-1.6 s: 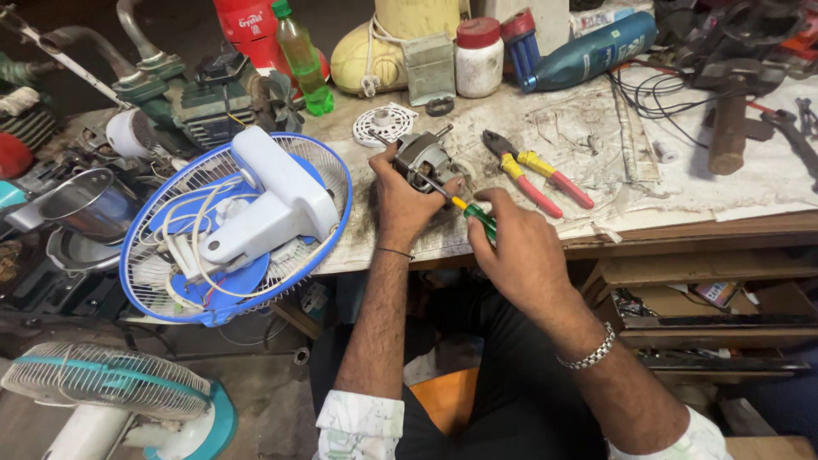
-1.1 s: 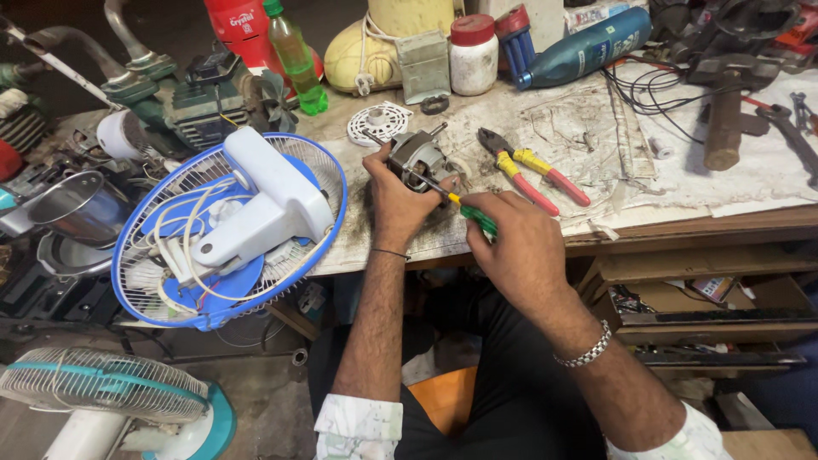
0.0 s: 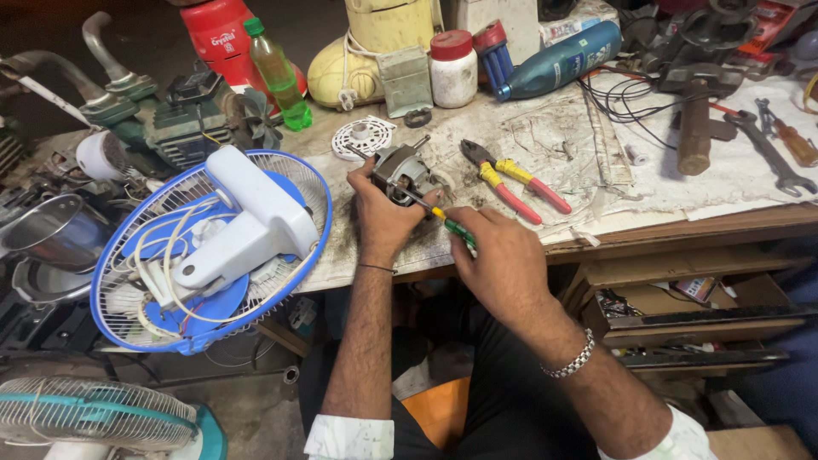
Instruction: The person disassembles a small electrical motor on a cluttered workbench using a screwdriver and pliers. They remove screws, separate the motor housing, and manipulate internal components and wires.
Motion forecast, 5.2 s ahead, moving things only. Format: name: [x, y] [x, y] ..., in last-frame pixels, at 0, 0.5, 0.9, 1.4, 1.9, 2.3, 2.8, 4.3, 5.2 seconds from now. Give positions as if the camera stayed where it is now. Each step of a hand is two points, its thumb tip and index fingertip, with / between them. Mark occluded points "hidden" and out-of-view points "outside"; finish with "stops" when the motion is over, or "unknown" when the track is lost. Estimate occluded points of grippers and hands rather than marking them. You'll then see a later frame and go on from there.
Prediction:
green and yellow screwdriver: [447, 221] [448, 221] [445, 217] [448, 217] [447, 217] [448, 216] [446, 219] [498, 167] [498, 181]
left hand: [436, 194]/[368, 161] [437, 194]/[369, 161] [435, 192]/[369, 161] [437, 192]/[370, 159] [437, 191]/[369, 159] [437, 192]/[369, 161] [437, 190]/[369, 159] [408, 199]/[406, 184] [403, 155]/[399, 149]
right hand: [453, 239]/[453, 213] [452, 234]/[455, 214] [457, 239]/[448, 210] [451, 231]/[454, 208] [451, 230]/[458, 205] [452, 232]/[458, 211] [452, 238]/[456, 205] [475, 200]/[486, 186] unknown

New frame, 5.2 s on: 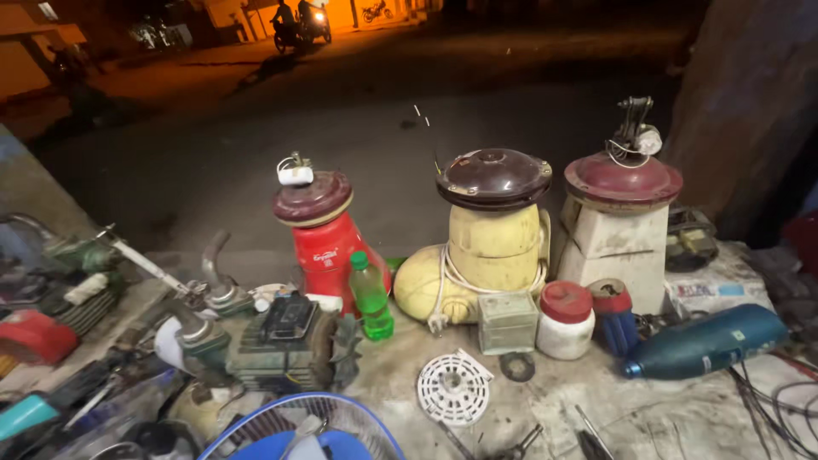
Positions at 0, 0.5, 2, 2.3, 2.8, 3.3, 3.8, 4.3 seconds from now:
small metal fan motor: [509, 454] outside outside outside outside outside stops
green and yellow screwdriver: [593, 432] [593, 432] [612, 459] outside outside outside outside outside
left hand: [508, 446]/[505, 439] outside outside outside outside/[485, 441] outside/[503, 429] outside/[503, 433] outside/[503, 437]

